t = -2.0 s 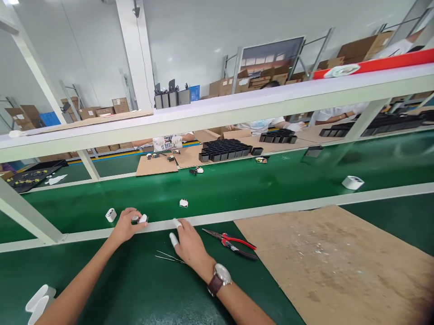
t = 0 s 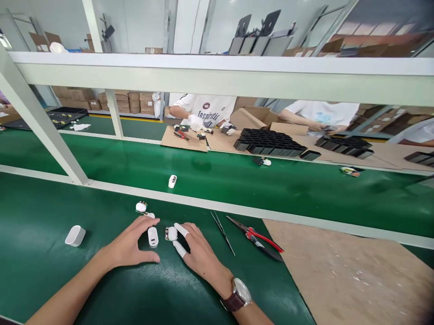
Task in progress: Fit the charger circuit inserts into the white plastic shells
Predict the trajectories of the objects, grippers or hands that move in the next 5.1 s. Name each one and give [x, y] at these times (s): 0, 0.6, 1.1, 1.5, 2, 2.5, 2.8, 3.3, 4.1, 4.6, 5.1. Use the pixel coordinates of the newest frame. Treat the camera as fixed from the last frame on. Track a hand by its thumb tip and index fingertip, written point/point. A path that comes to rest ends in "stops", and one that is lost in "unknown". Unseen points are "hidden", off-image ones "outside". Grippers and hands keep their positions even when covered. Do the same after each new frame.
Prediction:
white plastic charger shell: [153, 237] [157, 243] [158, 242] [158, 242] [162, 243] [164, 245] [164, 245] [163, 241] [158, 244] [157, 244] [159, 247]
charger circuit insert: [172, 234] [177, 229] [167, 245] [167, 244] [168, 246] [168, 247] [166, 248] [166, 244] [162, 246] stops
metal tweezers: [222, 232] [222, 232] [222, 232] [222, 232] [222, 232] [222, 232] [222, 232] [214, 219] [168, 242] [168, 244] [179, 223]
left hand: [155, 253]/[159, 220] [155, 257]/[162, 235] [161, 249]/[163, 235] [161, 249]/[164, 235] [163, 251]/[167, 237] [164, 256]/[171, 240] [161, 253]/[168, 243] [159, 250]/[165, 251] [160, 252]/[163, 234] [161, 252]/[168, 245] [159, 253]/[167, 253]
right hand: [178, 240]/[173, 225] [182, 237]/[177, 225] [175, 254]/[169, 237] [174, 254]/[167, 236] [176, 256]/[168, 241] [167, 257]/[166, 247] [169, 254]/[164, 245] [216, 228]/[213, 222] [185, 247]/[179, 253] [188, 251]/[182, 259] [190, 228]/[183, 222]

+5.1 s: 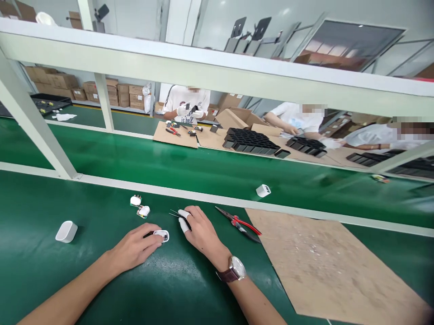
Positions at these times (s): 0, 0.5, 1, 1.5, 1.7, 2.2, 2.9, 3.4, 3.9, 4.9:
white plastic charger shell: [161, 236] [173, 222] [159, 185] [152, 170] stops
white plastic charger shell: [66, 232] [66, 232] [66, 232] [66, 232] [66, 232] [117, 223] [154, 221] [149, 223] [152, 223] [156, 228]
charger circuit insert: [144, 211] [144, 211] [144, 211] [144, 211] [144, 211] [148, 212] [168, 217] [168, 215] [160, 224] [159, 227]
metal tweezers: [176, 214] [195, 217] stops
left hand: [157, 243]/[164, 243] [154, 219]/[154, 221] [140, 186]/[137, 179] [123, 176]/[116, 168] [92, 214]/[95, 187] [117, 229]/[122, 213] [151, 230]/[156, 206] [151, 232]/[154, 216] [150, 231]/[156, 207] [154, 237]/[157, 211]
right hand: [184, 218]/[178, 213] [174, 229]/[165, 224] [168, 233]/[164, 232] [190, 217]/[182, 207] [182, 215]/[178, 206] [151, 216]/[148, 213] [172, 222]/[166, 210] [173, 221]/[170, 209] [166, 232]/[162, 218] [161, 235]/[158, 226]

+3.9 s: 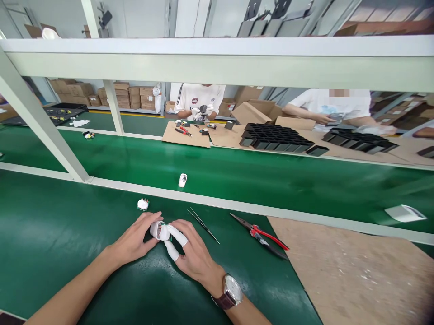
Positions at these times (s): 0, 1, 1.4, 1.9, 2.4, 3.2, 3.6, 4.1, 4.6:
white plastic charger shell: [157, 229] [161, 234] [163, 236] [163, 236] [163, 237] [167, 236] stops
charger circuit insert: [164, 232] [163, 235] [162, 237] [163, 238] [163, 238] [167, 238] stops
metal tweezers: [204, 226] [204, 226] [204, 226] [204, 226] [204, 226] [193, 217] [179, 235] stops
left hand: [156, 237]/[161, 212] [160, 244]/[163, 217] [158, 244]/[164, 216] [157, 244]/[165, 218] [157, 244]/[165, 219] [163, 243]/[168, 234] [163, 245]/[164, 230] stops
right hand: [172, 240]/[166, 226] [166, 243]/[163, 234] [164, 243]/[159, 233] [168, 244]/[158, 237] [166, 243]/[159, 235] [201, 224]/[194, 218] [190, 242]/[184, 246] [188, 242]/[183, 251] [190, 241]/[183, 246]

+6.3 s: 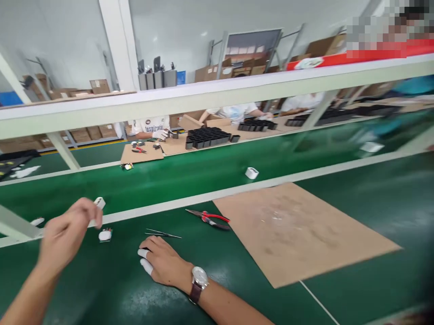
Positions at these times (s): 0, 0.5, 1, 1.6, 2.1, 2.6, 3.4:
charger circuit insert: [105, 235] [105, 235] [105, 235] [113, 243] [119, 243] stops
charger circuit insert: [37, 221] [37, 221] [37, 221] [73, 217] [89, 244] stops
right hand: [142, 263]/[140, 256] [142, 263]/[138, 256] [136, 258]/[127, 248] [114, 246]/[110, 241] [122, 246]/[114, 237] [121, 248]/[117, 242] [123, 248]/[118, 246]

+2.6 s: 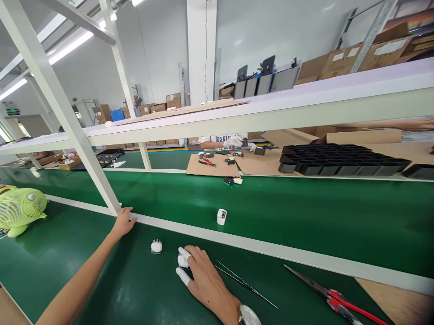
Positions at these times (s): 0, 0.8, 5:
left hand: [134, 216]/[133, 208] [140, 205]/[138, 200] outside

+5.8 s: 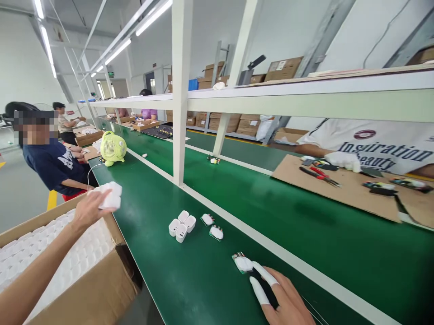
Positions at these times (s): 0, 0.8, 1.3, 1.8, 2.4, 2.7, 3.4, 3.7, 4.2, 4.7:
charger circuit insert: [243, 263] [243, 263] [243, 263] [243, 263] [245, 272] [248, 276] [255, 283] [254, 283] [252, 285] [251, 290]
large bunch of white shells: [109, 195] [165, 209] stops
white plastic charger shell: [181, 233] [181, 233] [181, 233] [175, 227] [219, 257] [236, 262] [244, 271] [245, 272] [247, 279] [251, 286]
left hand: [114, 207]/[110, 191] [164, 207]/[166, 189] [186, 252]/[182, 235] [183, 244]/[180, 234] [229, 270]/[227, 272] [246, 281]/[253, 249] [250, 283]/[257, 249] [253, 285]/[260, 252] [255, 291]/[265, 258] [248, 289]/[258, 266]
right hand: [262, 284]/[253, 267] [267, 283]/[258, 262] [255, 275]/[247, 258] [263, 289]/[250, 271] [264, 295]/[261, 264] [272, 292]/[266, 268] [283, 298]/[277, 265] [292, 305]/[273, 267] [282, 302]/[267, 270] [273, 298]/[260, 282]

